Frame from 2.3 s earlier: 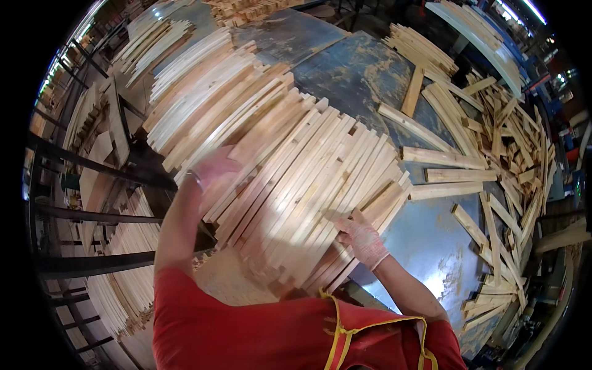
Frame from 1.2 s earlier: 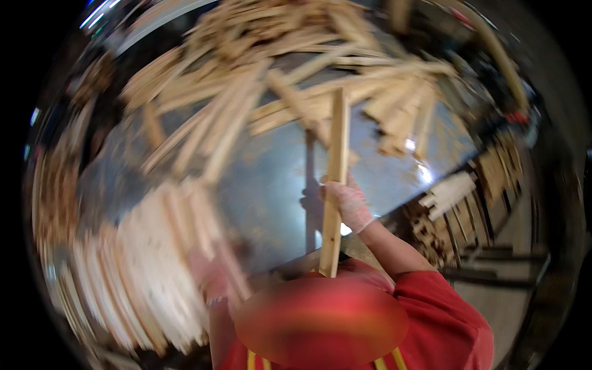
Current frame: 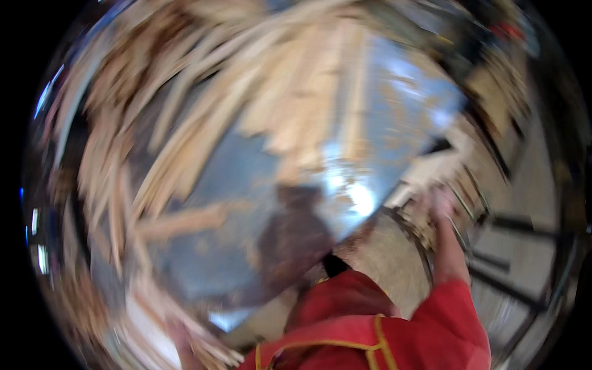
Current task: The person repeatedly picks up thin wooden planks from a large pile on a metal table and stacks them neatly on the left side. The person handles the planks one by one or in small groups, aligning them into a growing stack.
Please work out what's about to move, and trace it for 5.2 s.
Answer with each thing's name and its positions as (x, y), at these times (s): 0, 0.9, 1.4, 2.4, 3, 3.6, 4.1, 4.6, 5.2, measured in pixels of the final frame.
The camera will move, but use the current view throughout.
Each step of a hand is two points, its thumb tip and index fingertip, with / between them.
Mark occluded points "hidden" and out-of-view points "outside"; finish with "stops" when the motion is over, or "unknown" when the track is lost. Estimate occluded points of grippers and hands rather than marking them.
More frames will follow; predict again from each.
pale wooden plank: hidden (203, 305) (185, 322) hidden hidden hidden hidden hidden hidden
pale wooden plank: hidden (168, 251) (168, 251) (191, 301) (184, 311) (175, 295) hidden hidden hidden
tan wooden plank: hidden (155, 216) (155, 216) (155, 216) (195, 284) (177, 291) (177, 291) hidden hidden
pale wooden plank: hidden (151, 218) (151, 218) (151, 218) (151, 218) (159, 187) (150, 168) (161, 284) (168, 304)
tan wooden plank: hidden hidden hidden hidden hidden hidden hidden (203, 189) (204, 223)
left hand: (174, 317)/(170, 312) (194, 341)/(183, 335) (184, 343)/(173, 338) (220, 321)/(200, 319) (197, 336)/(187, 323) (213, 322)/(197, 320) (214, 316)/(198, 311) (220, 310)/(197, 303) (221, 287)/(193, 274)
right hand: (434, 184)/(439, 180) (212, 303)/(214, 286) (181, 323)/(184, 320) (186, 290)/(186, 279) (223, 322)/(239, 299) (192, 190)/(181, 170) (176, 152)/(173, 146) (178, 269)/(182, 263) (218, 227)/(210, 225)

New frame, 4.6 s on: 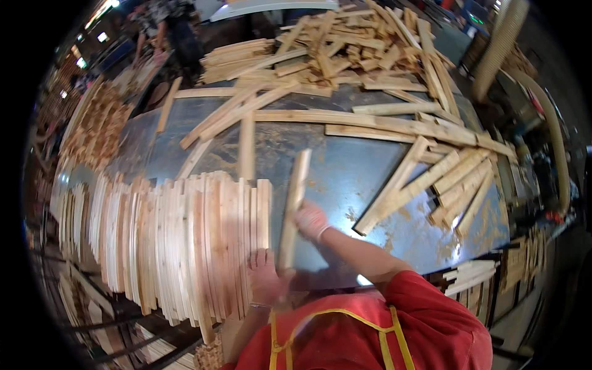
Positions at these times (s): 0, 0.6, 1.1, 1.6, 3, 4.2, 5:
pale wooden plank: (294, 211) (278, 232) (278, 232) hidden hidden hidden hidden
tan wooden plank: (393, 183) (379, 202) (351, 217) (283, 236) hidden hidden hidden
pale wooden plank: hidden (428, 159) (410, 182) (292, 234) hidden hidden hidden
yellowish wooden plank: (409, 191) (409, 191) (409, 191) (409, 191) (353, 219) (291, 232) hidden
yellowish wooden plank: hidden hidden (461, 175) (461, 175) (400, 220) hidden hidden
tan wooden plank: hidden hidden hidden hidden hidden (380, 199) (329, 233)
thin wooden plank: hidden hidden hidden hidden hidden (431, 151) (396, 206)
left hand: (289, 273)/(269, 252) (325, 255)/(310, 228) (332, 242)/(321, 222) (295, 277)/(279, 264) (340, 272)/(339, 263) (350, 258)/(337, 232) (320, 269)/(313, 256)
right hand: (293, 212)/(295, 211) (371, 212)/(364, 206) (400, 177)/(405, 153) (286, 241)/(292, 228) (388, 233)/(385, 223) (392, 190)/(383, 175) (396, 187)/(394, 188)

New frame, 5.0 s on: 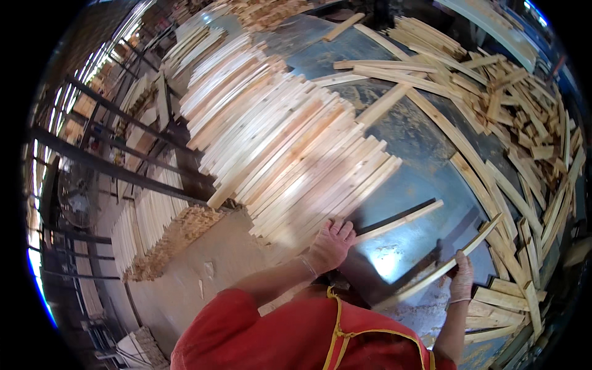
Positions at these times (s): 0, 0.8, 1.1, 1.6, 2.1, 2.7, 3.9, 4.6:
tan wooden plank: (384, 228) (348, 194) hidden hidden hidden hidden hidden hidden
thin wooden plank: (444, 266) (361, 204) (361, 204) hidden hidden hidden hidden hidden
yellowish wooden plank: hidden (497, 274) (497, 274) (499, 265) (454, 259) (384, 237) hidden hidden
pinkish wooden plank: hidden hidden (541, 287) (541, 287) (519, 238) (390, 238) hidden hidden
pair of wooden planks: hidden hidden hidden hidden hidden (504, 262) (400, 250) (383, 245)
left hand: (348, 245)/(354, 231) (250, 175)/(252, 153) (263, 182)/(258, 154) (383, 266)/(398, 239) (362, 268)/(367, 263) (338, 263)/(338, 237) (331, 275)/(342, 257) (315, 267)/(313, 265)
right hand: (460, 252)/(457, 251) (355, 239)/(367, 226) (407, 251)/(413, 244) (460, 252)/(462, 241) (489, 258)/(499, 245) (358, 237)/(373, 225) (394, 248)/(413, 238) (378, 242)/(394, 237)

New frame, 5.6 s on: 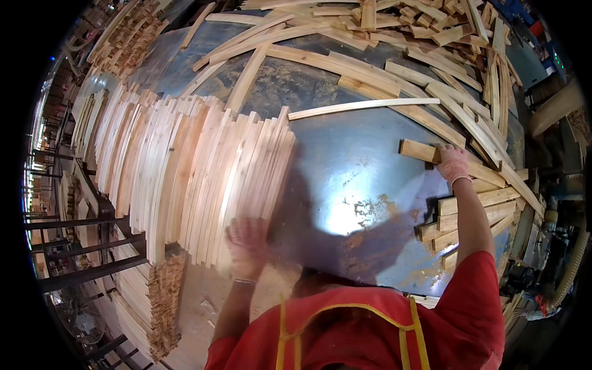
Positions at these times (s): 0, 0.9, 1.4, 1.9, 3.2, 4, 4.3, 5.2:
long pale wooden plank: (364, 106) (364, 106) (364, 106) (364, 106) (368, 116) (310, 195) (304, 193) (289, 193)
tan wooden plank: (451, 162) (452, 188) (367, 210) (295, 188) (293, 178) (293, 180) hidden hidden
short wooden plank: hidden (457, 165) (458, 161) (410, 166) hidden hidden hidden hidden
brownish wooden plank: hidden hidden hidden hidden (489, 183) (489, 183) (405, 202) (363, 195)
thin wooden plank: hidden hidden hidden hidden (520, 260) (520, 260) (520, 260) (468, 226)
left hand: (264, 241)/(257, 217) (269, 237)/(259, 214) (346, 239)/(342, 207) (271, 241)/(262, 217) (278, 240)/(271, 216) (288, 243)/(277, 214) (296, 244)/(283, 214) (325, 257)/(314, 237)
right hand: (438, 163)/(440, 142) (420, 189)/(425, 165) (434, 171)/(438, 158) (420, 194)/(425, 163) (371, 123)/(369, 100) (305, 201)/(321, 190) (367, 212)/(369, 191) (425, 166)/(416, 170)

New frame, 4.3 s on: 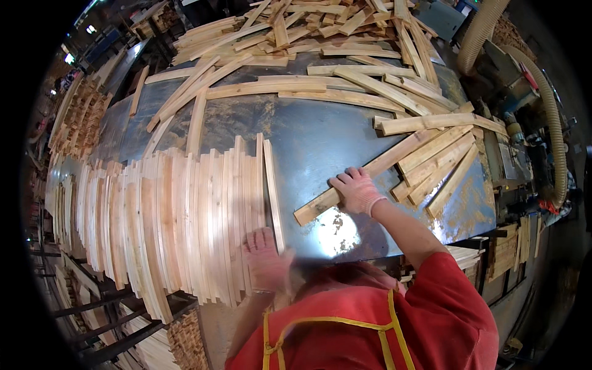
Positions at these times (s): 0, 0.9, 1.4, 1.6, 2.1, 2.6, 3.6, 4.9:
long pale wooden plank: (275, 203) (262, 210) hidden hidden hidden hidden hidden hidden
brownish wooden plank: (365, 176) (326, 185) (273, 226) hidden hidden hidden hidden hidden
thin wooden plank: (427, 122) (373, 122) (226, 313) hidden hidden hidden hidden hidden
bundle of wooden planks: hidden hidden (255, 233) (258, 232) (276, 220) (279, 161) (272, 228) (244, 259)
left hand: (286, 252)/(264, 229) (317, 253)/(300, 240) (240, 293)/(225, 294) (233, 298)/(238, 293) (251, 237)/(241, 238) (271, 181)/(237, 175) (247, 246)/(244, 241) (244, 313)/(248, 302)
right hand: (336, 198)/(330, 179) (367, 136)/(363, 146) (279, 220)/(288, 205) (282, 215)/(289, 194) (296, 194)/(307, 176) (313, 151)/(312, 142) (317, 231)/(316, 217) (246, 206)/(236, 202)

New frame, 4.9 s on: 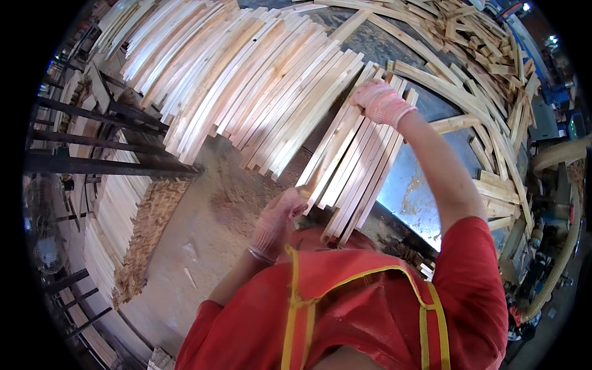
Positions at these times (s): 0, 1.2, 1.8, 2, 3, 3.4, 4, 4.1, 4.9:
bundle of wooden planks: (359, 157) (359, 157) (359, 157) (359, 157) (359, 157) (359, 157) (352, 137) (342, 136) (328, 138)
brownish wooden plank: (338, 143) (380, 135) (425, 155) (399, 166) hidden hidden hidden hidden hidden
pale wooden plank: hidden hidden hidden hidden (377, 135) (265, 139) (212, 88) (211, 88) hidden
left hand: (294, 202)/(301, 193) (375, 207)/(362, 172) (324, 224)/(318, 221) (334, 220)/(333, 223) (365, 206)/(356, 187) (320, 157)/(334, 130) (234, 98)/(218, 77) (234, 98)/(219, 77) (299, 226)/(304, 233)
right hand: (368, 112)/(358, 103) (391, 136)/(399, 119) (412, 166)/(434, 149) (394, 174)/(415, 156) (362, 147)/(390, 129) (360, 183)/(343, 151) (358, 162)/(364, 163) (333, 160)/(347, 167) (358, 150)/(376, 142)

